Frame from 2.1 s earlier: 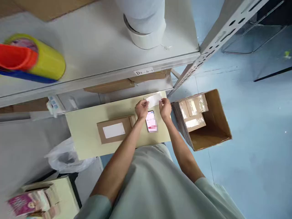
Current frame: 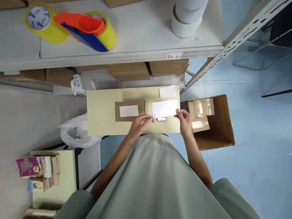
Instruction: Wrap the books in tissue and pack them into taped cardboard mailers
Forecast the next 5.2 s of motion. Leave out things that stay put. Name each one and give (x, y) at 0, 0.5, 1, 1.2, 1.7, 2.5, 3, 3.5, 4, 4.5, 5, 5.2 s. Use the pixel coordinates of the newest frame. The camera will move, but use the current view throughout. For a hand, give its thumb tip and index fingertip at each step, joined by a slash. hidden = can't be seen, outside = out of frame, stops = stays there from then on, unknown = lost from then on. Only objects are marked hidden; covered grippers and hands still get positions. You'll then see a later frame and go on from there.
white adhesive label: (165, 108) (155, 112) (145, 122) (147, 121) (141, 130) (94, 126) (82, 134) (84, 136) (100, 129) (117, 126) (118, 124) (120, 124)
label backing paper: hidden hidden hidden hidden (137, 127) (85, 126) (16, 114) hidden hidden hidden hidden hidden
left hand: (153, 118)/(154, 121) (144, 125)/(145, 128) (146, 127)/(147, 130) (147, 129)/(149, 131) (135, 133)/(137, 134) (70, 129)/(74, 129) (20, 119)/(10, 114) unknown
right hand: (178, 109)/(176, 113) (169, 111)/(168, 115) (153, 124)/(153, 124) (147, 129)/(147, 131) (145, 131)/(145, 133) (97, 129)/(108, 131) (78, 138)/(93, 139) (79, 139)/(95, 139) (95, 138)/(100, 140) (112, 137)/(116, 136) (131, 125)/(136, 127) (132, 125)/(136, 128)

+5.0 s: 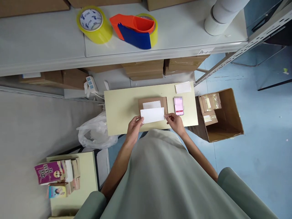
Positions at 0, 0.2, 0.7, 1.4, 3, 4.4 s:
white adhesive label: (152, 115) (153, 115) (155, 117) (152, 107) (148, 107) (148, 108)
left hand: (144, 117)/(143, 118) (144, 117)/(144, 119) (148, 118)/(146, 120) (144, 108)/(144, 110) (144, 108)/(146, 109) (146, 113)/(143, 112)
right hand: (165, 115)/(166, 118) (164, 115)/(165, 119) (164, 116)/(165, 120) (162, 107)/(162, 109) (148, 106)/(150, 106) (142, 107)/(146, 109)

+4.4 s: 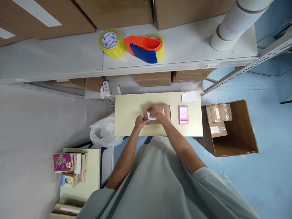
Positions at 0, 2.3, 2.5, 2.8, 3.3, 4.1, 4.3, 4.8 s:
white adhesive label: (153, 114) (183, 136) (191, 137) (210, 141) (212, 136) (216, 129) stops
small taped cardboard mailer: (156, 114) (182, 151) (194, 151) (216, 152) (236, 139) (219, 130) (217, 130) (217, 130)
left hand: (151, 119)/(147, 118) (171, 157)/(172, 156) (186, 157)/(186, 154) (218, 158)/(212, 153) (251, 139)/(245, 134) (243, 131)/(242, 126) (240, 137)/(238, 132) (233, 151)/(228, 144)

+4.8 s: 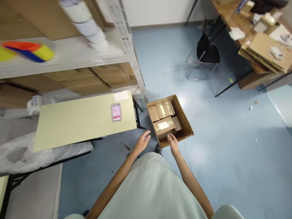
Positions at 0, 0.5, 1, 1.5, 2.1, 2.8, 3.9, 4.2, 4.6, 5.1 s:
left hand: (150, 136)/(151, 131) (63, 178)/(77, 165) outside outside outside unknown
right hand: (168, 135)/(168, 133) (91, 156)/(97, 151) outside outside outside unknown

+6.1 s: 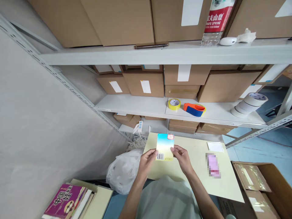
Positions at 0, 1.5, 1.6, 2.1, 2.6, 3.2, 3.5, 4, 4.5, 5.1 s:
small blue and yellow cartoon book: (165, 147) (156, 147) (156, 146) (157, 146) (161, 151) (160, 158) (159, 158) (158, 154) (160, 153) (162, 153)
left hand: (158, 151)/(160, 151) (143, 150)/(147, 149) (144, 151)/(147, 150) (160, 158)/(164, 153) (150, 157)/(149, 152) (151, 161)/(152, 160) (149, 160)/(149, 160) (149, 158)/(151, 155) (151, 150)/(153, 155) (155, 154)/(155, 151)
right hand: (172, 148)/(167, 148) (169, 147)/(165, 147) (169, 147)/(165, 147) (161, 152)/(157, 153) (167, 152)/(164, 155) (166, 157)/(164, 156) (165, 156)/(163, 155) (165, 153)/(164, 153) (165, 149)/(166, 152) (169, 154)/(166, 149)

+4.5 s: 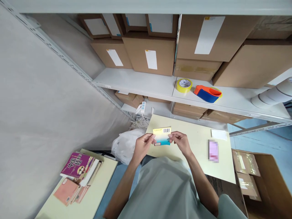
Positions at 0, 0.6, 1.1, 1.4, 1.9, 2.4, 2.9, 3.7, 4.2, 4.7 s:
small blue and yellow cartoon book: (162, 136) (164, 136) (163, 138) (160, 141) (159, 130) (153, 126) stops
white tissue sheet: hidden hidden hidden hidden hidden hidden hidden (124, 145) (126, 150) (138, 145)
left hand: (154, 134)/(155, 139) (157, 138)/(157, 134) (156, 141)/(155, 137) (154, 144)/(154, 140) (147, 133)/(150, 128) (134, 150)/(134, 145) (132, 139)/(131, 138) (119, 144)/(123, 142) (122, 148)/(125, 142) (134, 149)/(136, 143)
right hand: (169, 134)/(169, 136) (173, 139)/(169, 134) (167, 141)/(166, 135) (163, 140)/(163, 136) (159, 133)/(161, 130) (149, 143)/(152, 142) (135, 151)/(137, 151) (125, 150)/(128, 140) (125, 149)/(126, 148) (136, 139)/(139, 146)

